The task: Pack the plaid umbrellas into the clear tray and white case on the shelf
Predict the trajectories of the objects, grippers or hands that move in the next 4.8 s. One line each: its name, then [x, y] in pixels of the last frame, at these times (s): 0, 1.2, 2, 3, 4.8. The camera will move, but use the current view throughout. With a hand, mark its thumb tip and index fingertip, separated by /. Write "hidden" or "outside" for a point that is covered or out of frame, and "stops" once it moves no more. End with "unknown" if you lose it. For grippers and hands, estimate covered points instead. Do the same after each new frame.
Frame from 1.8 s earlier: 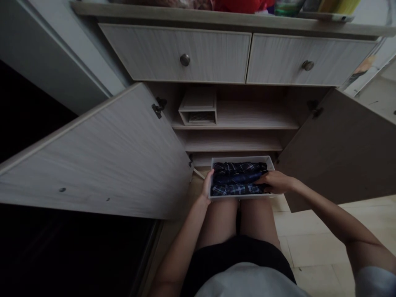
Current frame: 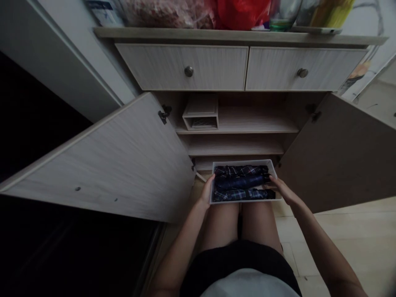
white plastic case: [202, 113] [202, 113] [202, 113] [202, 113] [211, 117]
left hand: [217, 172]/[224, 173] [220, 182]/[222, 184] [227, 191]/[223, 194] [226, 156]/[225, 162] [208, 130]/[205, 132]
right hand: [268, 174]/[263, 175] [278, 160]/[269, 163] [262, 152]/[256, 153] [278, 189]/[275, 187] unknown

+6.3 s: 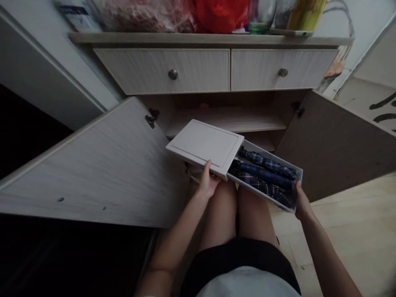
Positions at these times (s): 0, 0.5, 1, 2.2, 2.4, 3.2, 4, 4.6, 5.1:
white plastic case: [205, 148] [222, 161] [228, 169] [234, 172] [231, 154] [222, 119] [222, 116] [222, 111] [221, 109]
left hand: [210, 160]/[215, 160] [233, 177]/[233, 176] [245, 183]/[245, 181] [206, 186]/[203, 177] [205, 168]/[203, 161] [203, 120]/[203, 120] [220, 132]/[214, 121] [218, 120]/[214, 109] [219, 116]/[214, 106]
right hand: [297, 178]/[282, 175] [280, 169]/[269, 170] unknown

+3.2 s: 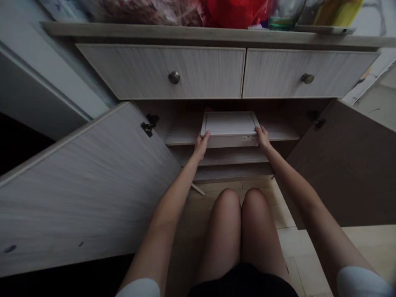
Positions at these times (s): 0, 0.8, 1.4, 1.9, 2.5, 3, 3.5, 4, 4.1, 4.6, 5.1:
white plastic case: [230, 129] [230, 126] [230, 118] [228, 116] [229, 117] [230, 115] [230, 115] [230, 115] [230, 115] [230, 115] hidden
light wood cabinet door: [87, 194] [87, 194] [87, 194] [87, 194] [87, 194] [87, 194] [87, 194] [113, 192] [127, 187] [180, 162] [196, 150]
light wood cabinet door: [346, 167] [346, 167] [346, 167] [346, 167] [346, 167] [346, 167] [346, 167] [339, 167] [334, 167] [311, 158] [282, 147]
left hand: [209, 130]/[208, 128] [227, 144]/[221, 130] [225, 128]/[221, 116] [226, 123]/[220, 112] [226, 124]/[221, 112] [198, 147]/[202, 152] unknown
right hand: [256, 124]/[253, 124] [238, 141]/[241, 126] [238, 125]/[241, 113] [236, 121]/[239, 109] [236, 122]/[239, 110] [273, 139]/[272, 143] unknown

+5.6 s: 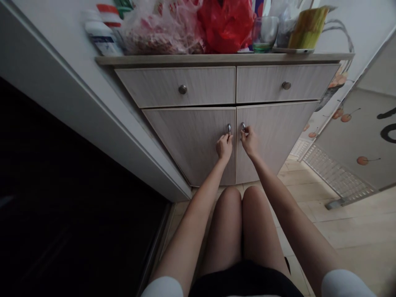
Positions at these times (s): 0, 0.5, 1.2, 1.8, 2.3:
left hand: [231, 136]/[233, 139] [231, 132]/[233, 134] [217, 142]/[220, 129] [223, 146]/[227, 136] [227, 140]/[229, 134]
right hand: [242, 131]/[242, 130] [240, 127]/[240, 127] [254, 147]/[253, 129] [249, 143]/[245, 135] [249, 135]/[246, 130]

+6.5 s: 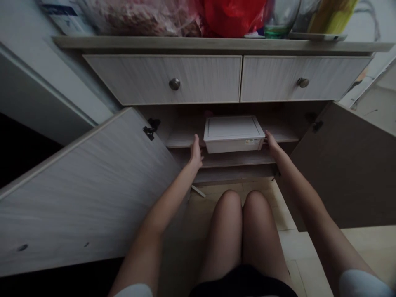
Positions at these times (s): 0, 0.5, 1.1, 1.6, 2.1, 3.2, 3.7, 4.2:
clear tray of plaid umbrellas: hidden hidden hidden [282, 211] [308, 219] [297, 204] stops
white plastic case: [234, 134] [237, 154] [244, 187] [222, 183] [199, 162] [204, 130] [206, 130] [208, 126]
left hand: [196, 135]/[201, 140] [209, 161]/[208, 159] [210, 196]/[199, 180] [177, 178]/[179, 175] [162, 165]/[169, 166] [181, 123]/[175, 133] [232, 141]/[209, 140] [229, 137]/[215, 130]
right hand: [265, 128]/[258, 136] [272, 154]/[258, 160] [290, 193]/[265, 194] [293, 208]/[285, 205] [341, 233]/[340, 233] [323, 222]/[316, 212] [320, 221]/[314, 213] [320, 219]/[315, 211]

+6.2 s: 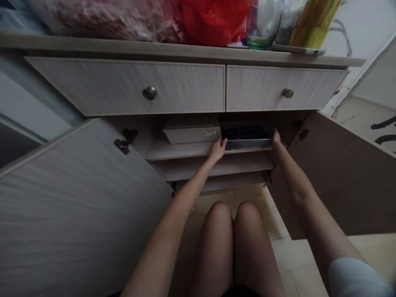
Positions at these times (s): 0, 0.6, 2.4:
clear tray of plaid umbrellas: [247, 138] [243, 135] [232, 133]
white plastic case: [192, 130] [192, 130] [178, 132]
left hand: [226, 138]/[224, 137] [224, 142]/[225, 142] [215, 140]/[212, 133]
right hand: [276, 125]/[269, 126] [266, 129]/[265, 127] [231, 129]/[236, 129]

